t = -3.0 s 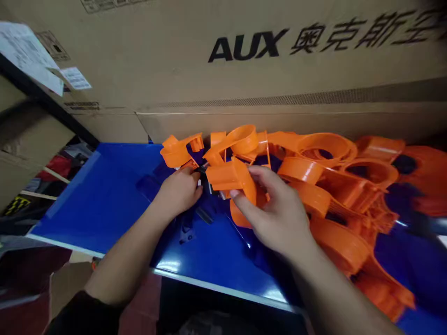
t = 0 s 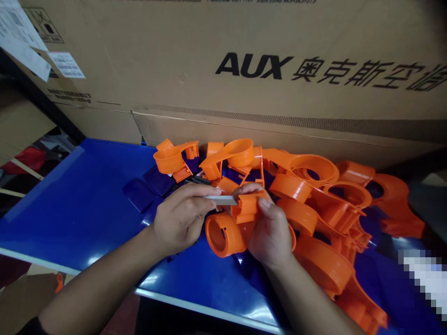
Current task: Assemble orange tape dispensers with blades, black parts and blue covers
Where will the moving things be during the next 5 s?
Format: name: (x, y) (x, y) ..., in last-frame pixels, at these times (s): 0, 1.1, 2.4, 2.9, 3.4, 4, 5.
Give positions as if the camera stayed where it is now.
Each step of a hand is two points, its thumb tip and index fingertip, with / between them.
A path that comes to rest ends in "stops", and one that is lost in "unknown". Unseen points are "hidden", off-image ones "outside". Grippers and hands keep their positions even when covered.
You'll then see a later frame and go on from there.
serrated metal blade: (221, 200) (223, 205) (216, 188) (220, 197) (224, 205) (225, 206) (221, 200)
left hand: (210, 203)/(215, 209) (214, 215)/(219, 220) (210, 192)/(208, 178) (210, 193)/(207, 204) (218, 197)/(211, 208) (219, 200)/(221, 198) (216, 196)/(216, 196)
right hand: (254, 194)/(245, 193) (254, 195)/(245, 195) (253, 190)/(240, 192) (259, 197)/(248, 194) (262, 203)/(252, 199) (260, 203)/(249, 199) (259, 198)/(249, 196)

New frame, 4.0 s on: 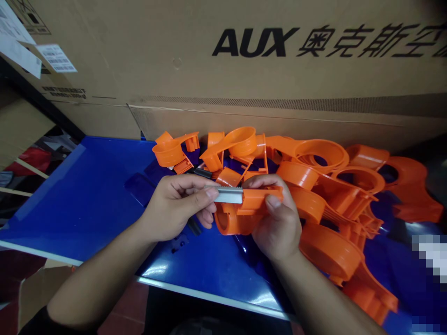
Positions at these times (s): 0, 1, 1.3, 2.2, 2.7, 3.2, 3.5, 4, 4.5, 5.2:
serrated metal blade: (226, 195) (222, 189) (217, 187) (214, 187) (223, 193) (220, 187) stops
left hand: (219, 190)/(222, 188) (216, 185)/(217, 186) (206, 180)/(209, 185) (203, 178)/(206, 183) (217, 186)/(218, 189) (214, 189)/(219, 185) (215, 193)/(224, 186) (215, 195)/(227, 188) (212, 197)/(228, 187) (212, 198)/(224, 195)
right hand: (263, 191)/(252, 188) (262, 187)/(252, 185) (251, 195)/(248, 187) (265, 186)/(248, 183) (266, 181)/(245, 181) (261, 177)/(242, 182) (260, 174)/(243, 180) (259, 173)/(241, 180) stops

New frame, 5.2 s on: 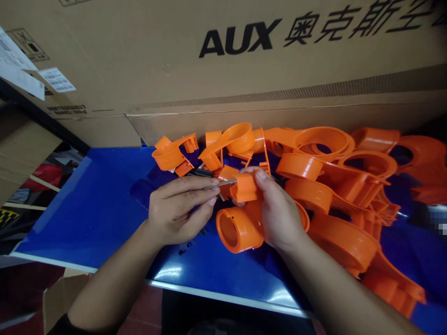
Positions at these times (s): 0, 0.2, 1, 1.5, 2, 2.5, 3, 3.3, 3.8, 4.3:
serrated metal blade: (221, 184) (219, 186) (219, 193) (222, 193) (223, 194) (222, 196) (221, 192) stops
left hand: (212, 197)/(221, 192) (208, 194)/(218, 194) (208, 194)/(214, 199) (215, 199)/(217, 200) (216, 199)/(219, 199) (212, 199)/(217, 200) (210, 197)/(217, 198) (208, 201)/(215, 199) (208, 203)/(214, 200) (212, 207)/(215, 204)
right hand: (254, 166)/(241, 177) (254, 168)/(241, 177) (250, 169)/(235, 182) (255, 172)/(241, 179) (259, 177)/(245, 180) (259, 178)/(243, 183) (257, 179)/(243, 183) (255, 179)/(241, 182) (255, 179)/(242, 182) (252, 177)/(240, 183)

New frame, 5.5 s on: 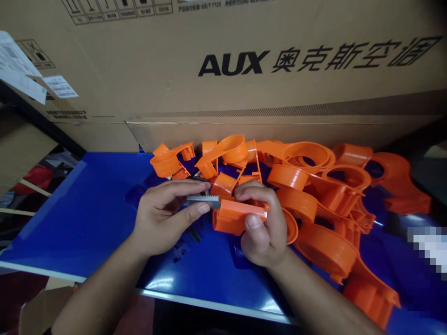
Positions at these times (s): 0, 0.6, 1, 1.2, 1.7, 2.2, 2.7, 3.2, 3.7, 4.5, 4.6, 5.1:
orange tape dispenser body: (236, 214) (224, 186) (233, 177) (230, 177) (231, 178) (228, 179) (226, 182) (225, 181) (225, 181) (225, 178) stops
serrated metal blade: (205, 201) (180, 194) (188, 191) (195, 196) (191, 193) (198, 197) (200, 193) (191, 191) (204, 201) (212, 198) stops
left hand: (208, 208)/(208, 191) (179, 190)/(180, 192) (184, 193)/(184, 191) (192, 199)/(197, 191) (187, 194)/(195, 183) (193, 199)/(204, 188) (191, 194)/(205, 185) (185, 192)/(187, 185) (199, 200)/(205, 196) (206, 202)/(211, 186) (207, 202)/(212, 189) (210, 196)/(211, 189)
right hand: (246, 213)/(237, 200) (205, 214)/(209, 212) (215, 204)/(216, 202) (215, 204)/(218, 196) (214, 204)/(215, 199) (212, 207)/(214, 210) (222, 203)/(220, 199) (223, 203)/(220, 199) (221, 204)/(218, 198) (218, 202)/(218, 194) stops

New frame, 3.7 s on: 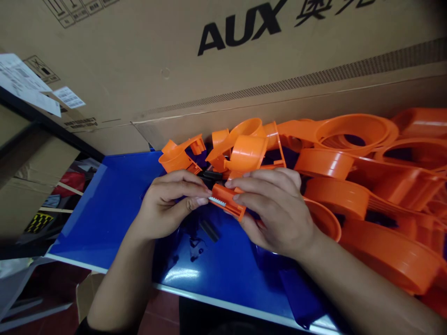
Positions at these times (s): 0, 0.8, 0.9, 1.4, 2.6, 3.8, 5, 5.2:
serrated metal blade: (215, 201) (225, 198) (226, 197) (227, 196) (224, 198) (206, 193) (209, 198) (210, 198)
left hand: (209, 201)/(216, 196) (218, 202)/(222, 184) (219, 201)/(223, 188) (222, 195)/(222, 187) (215, 198)/(219, 191) (198, 193)/(199, 186) (189, 196)/(203, 201) (194, 193)/(203, 197)
right hand: (237, 202)/(231, 197) (232, 201)/(231, 192) (233, 200)/(231, 192) (231, 202)/(232, 192) (236, 202)/(234, 193) (244, 200)/(259, 172) (237, 204)/(248, 181) (237, 204)/(249, 182)

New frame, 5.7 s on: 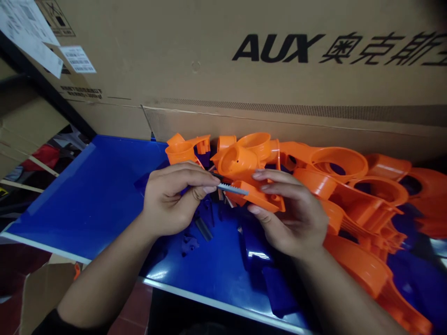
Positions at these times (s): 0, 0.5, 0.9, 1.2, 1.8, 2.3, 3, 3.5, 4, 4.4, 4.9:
serrated metal blade: (232, 189) (227, 180) (229, 182) (230, 181) (227, 182) (228, 183) (230, 186) (225, 187) (219, 179) (225, 189) (225, 190)
left hand: (217, 186)/(224, 185) (212, 178)/(214, 168) (217, 179)/(219, 170) (219, 179)/(216, 170) (222, 185)/(226, 167) (220, 183)/(228, 170) (226, 189)/(228, 179) (226, 195)/(229, 183) (229, 191)/(214, 165) (231, 191)/(214, 184) (232, 193)/(217, 186)
right hand: (246, 204)/(260, 191) (250, 201)/(259, 192) (251, 200)/(261, 191) (253, 199)/(269, 196) (253, 199)/(269, 197) (253, 200)/(268, 197) (252, 200)/(266, 197) (251, 200)/(263, 198) (246, 203)/(258, 201) stops

